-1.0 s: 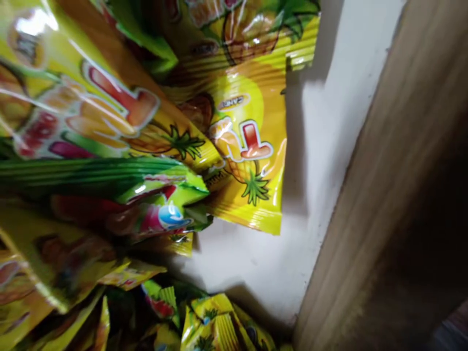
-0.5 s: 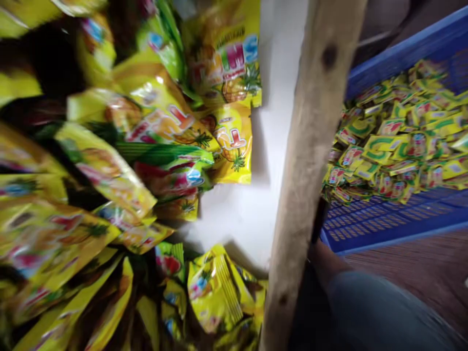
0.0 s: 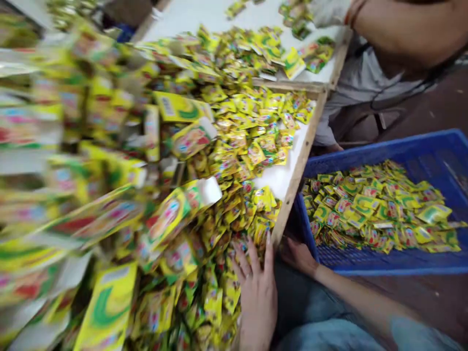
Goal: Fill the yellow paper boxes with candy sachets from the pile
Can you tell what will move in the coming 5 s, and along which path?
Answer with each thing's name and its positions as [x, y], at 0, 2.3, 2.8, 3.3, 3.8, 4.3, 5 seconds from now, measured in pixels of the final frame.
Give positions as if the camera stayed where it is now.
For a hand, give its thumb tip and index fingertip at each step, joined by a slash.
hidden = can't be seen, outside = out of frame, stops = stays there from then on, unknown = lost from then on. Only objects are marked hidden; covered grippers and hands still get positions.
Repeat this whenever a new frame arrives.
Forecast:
yellow candy box with barcode: hidden [357, 182] [321, 217] [281, 320] outside outside outside
left hand: [263, 266]/[269, 239] [278, 228]/[298, 198] [303, 223]/[300, 194] [281, 323]/[268, 283] outside outside outside
right hand: [280, 251]/[281, 244] [348, 188]/[353, 184] [318, 238]/[333, 226] outside/[304, 314] outside/[280, 345] outside outside

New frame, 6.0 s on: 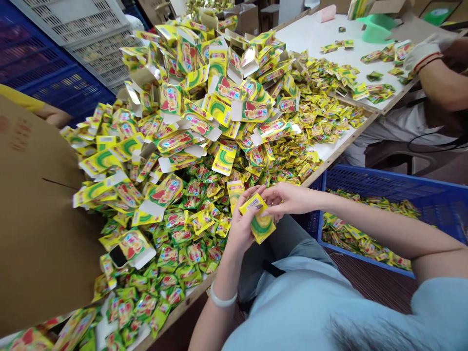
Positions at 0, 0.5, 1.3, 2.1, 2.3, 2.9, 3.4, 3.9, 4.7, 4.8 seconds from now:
yellow candy box with barcode: [258, 217] [254, 217] [260, 205] [358, 211] hidden hidden hidden hidden hidden hidden
yellow paper candy box: [235, 194] [235, 194] [235, 194] [235, 194] [239, 197] [234, 212] [230, 215] [234, 224] [247, 223] [246, 229]
small bunch of candy sachets: hidden hidden hidden hidden hidden [272, 185] [265, 200] [262, 212] [258, 191] [243, 210]
left hand: [261, 205]/[256, 189] [255, 206]/[245, 187] [245, 195]/[252, 191] [259, 220]/[257, 209] [249, 214]/[237, 197] [231, 214]/[232, 205] [242, 218]/[231, 203] [260, 221]/[262, 219] [257, 233]/[249, 211] [258, 238]/[248, 210]
right hand: [263, 217]/[259, 215] [259, 217]/[249, 210] [262, 211]/[259, 188] [347, 209]/[356, 189] [289, 199]/[283, 185] [273, 181]/[274, 186] [261, 195]/[269, 197] [265, 217]/[264, 208] [260, 200]/[257, 193] [254, 211]/[246, 207]

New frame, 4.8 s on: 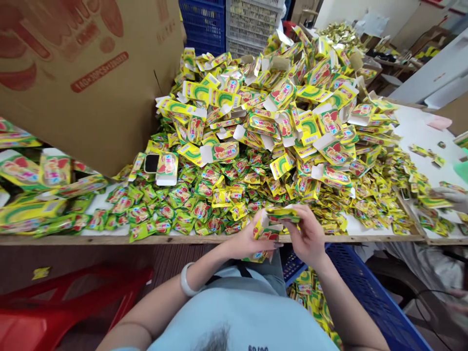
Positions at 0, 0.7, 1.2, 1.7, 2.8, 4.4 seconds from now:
yellow paper candy box: [265, 227] [266, 231] [267, 232] [267, 238] [410, 194] hidden
small bunch of candy sachets: [282, 214] [280, 218] [286, 224] [276, 230] hidden hidden
left hand: [277, 244]/[275, 214] [283, 257]/[275, 214] [280, 255]/[274, 206] [277, 265]/[278, 216] [267, 226]/[272, 208] [272, 197]/[277, 190]
right hand: [289, 222]/[288, 214] [284, 228]/[282, 221] [293, 232]/[288, 227] [278, 232]/[268, 229] [412, 206]/[411, 204] [285, 215]/[282, 211]

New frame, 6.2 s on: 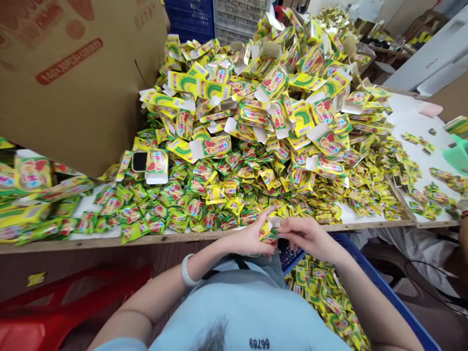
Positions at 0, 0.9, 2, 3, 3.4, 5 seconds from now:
yellow paper candy box: [215, 145] [215, 145] [215, 145] [241, 199] [235, 196] hidden
small bunch of candy sachets: hidden [248, 211] [262, 199] [266, 204] [282, 208] hidden
right hand: [285, 233]/[276, 236] [251, 219]/[256, 214] [265, 207]/[266, 188] [263, 207]/[261, 204] [277, 212]/[278, 207] unknown

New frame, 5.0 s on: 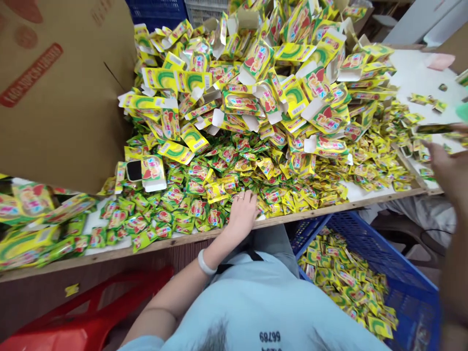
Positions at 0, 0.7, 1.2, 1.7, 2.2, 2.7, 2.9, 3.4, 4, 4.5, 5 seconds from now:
yellow paper candy box: [327, 146] [327, 146] [327, 146] [327, 146] [329, 145] [271, 204] [270, 198] [274, 208] [294, 224] hidden hidden
small bunch of candy sachets: hidden [284, 192] [275, 200] [288, 201] [328, 203] [286, 203] [297, 192] [292, 197] hidden hidden hidden
left hand: [260, 209]/[261, 199] [261, 213]/[258, 201] [268, 188]/[273, 191] [290, 215]/[286, 196] [308, 169]/[310, 146] [272, 221]/[279, 204] [271, 213]/[275, 209] [289, 221]/[284, 210] [303, 245]/[305, 219] [265, 199]/[263, 187] [265, 194]/[268, 201]

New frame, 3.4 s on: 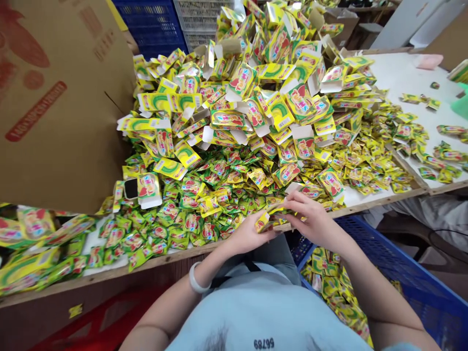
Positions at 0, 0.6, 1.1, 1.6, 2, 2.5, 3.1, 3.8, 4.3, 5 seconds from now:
yellow paper candy box: [265, 221] [286, 236] hidden hidden hidden hidden hidden hidden hidden hidden
yellow paper candy box: [304, 190] [304, 190] [304, 190] [304, 190] [304, 190] [304, 190] [270, 207] [262, 217] [269, 226] hidden
small bunch of candy sachets: hidden hidden hidden [274, 208] [269, 208] [317, 212] [292, 211] [277, 205] hidden hidden
left hand: [281, 234]/[276, 222] [297, 258]/[299, 230] [259, 210]/[257, 199] [258, 207]/[261, 214] [270, 216]/[264, 219] [293, 192]/[289, 185] [268, 212]/[274, 187] [283, 236]/[281, 210] unknown
right hand: [282, 215]/[273, 216] [300, 244]/[291, 248] [313, 199]/[316, 194] [288, 204]/[284, 210] [277, 213]/[277, 210] [310, 217]/[308, 214] [285, 221]/[282, 212] [280, 211]/[276, 216] [288, 227]/[281, 235] [337, 172]/[337, 170]

